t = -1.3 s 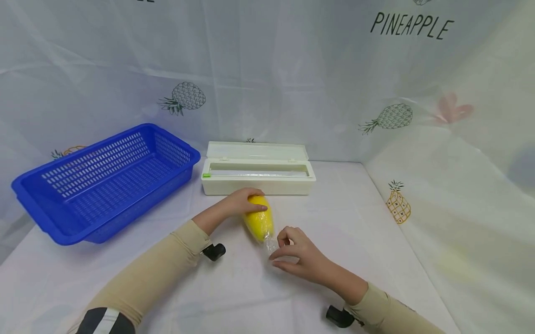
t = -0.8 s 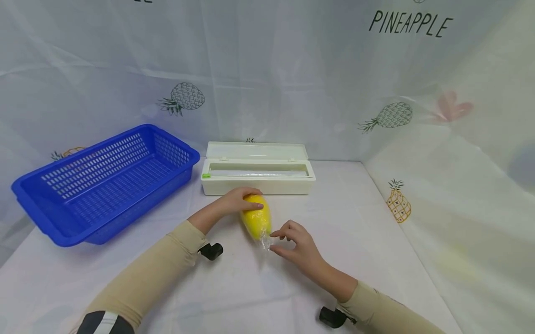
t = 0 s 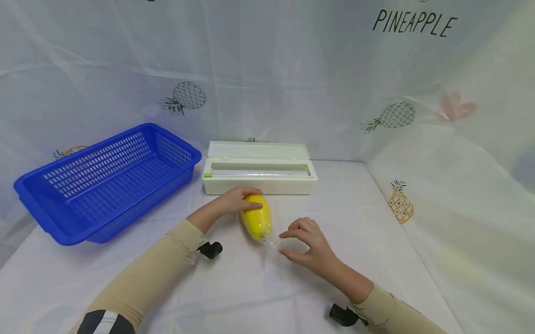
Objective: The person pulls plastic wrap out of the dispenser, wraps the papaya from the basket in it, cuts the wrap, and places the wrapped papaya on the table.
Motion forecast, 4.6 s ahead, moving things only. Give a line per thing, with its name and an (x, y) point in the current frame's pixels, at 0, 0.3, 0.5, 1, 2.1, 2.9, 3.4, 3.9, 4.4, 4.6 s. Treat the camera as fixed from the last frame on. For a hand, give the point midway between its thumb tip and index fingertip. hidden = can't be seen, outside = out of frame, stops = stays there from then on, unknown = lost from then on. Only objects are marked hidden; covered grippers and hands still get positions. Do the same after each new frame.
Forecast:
yellow papaya in plastic wrap: (257, 218) (258, 217) (258, 217) (257, 217) (261, 213) (263, 213) (264, 212) (264, 210) (264, 216) (264, 218)
left hand: (263, 201) (265, 200) (265, 200) (264, 200) (263, 249) (263, 218) (263, 209) (262, 204) (263, 211) (264, 210)
right hand: (280, 250) (269, 255) (264, 261) (265, 254) (268, 246) (269, 216) (269, 209) (270, 206) (272, 217) (272, 218)

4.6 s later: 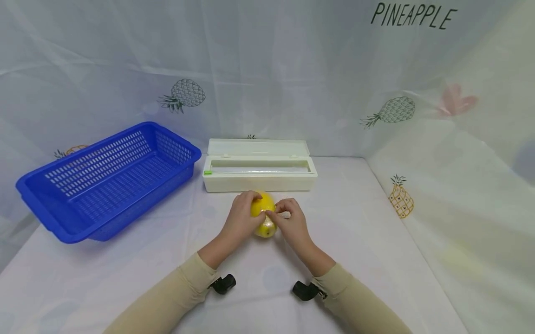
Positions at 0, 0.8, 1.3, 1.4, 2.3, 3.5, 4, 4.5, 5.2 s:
yellow papaya in plastic wrap: (263, 214) (258, 215) (255, 213) (255, 212) (254, 212) (256, 219) (257, 204) (257, 197) (255, 196)
left hand: (263, 207) (256, 205) (254, 206) (252, 206) (245, 203) (244, 215) (243, 204) (242, 195) (242, 195)
right hand: (272, 215) (266, 214) (264, 216) (263, 217) (271, 215) (277, 208) (277, 196) (277, 193) (273, 195)

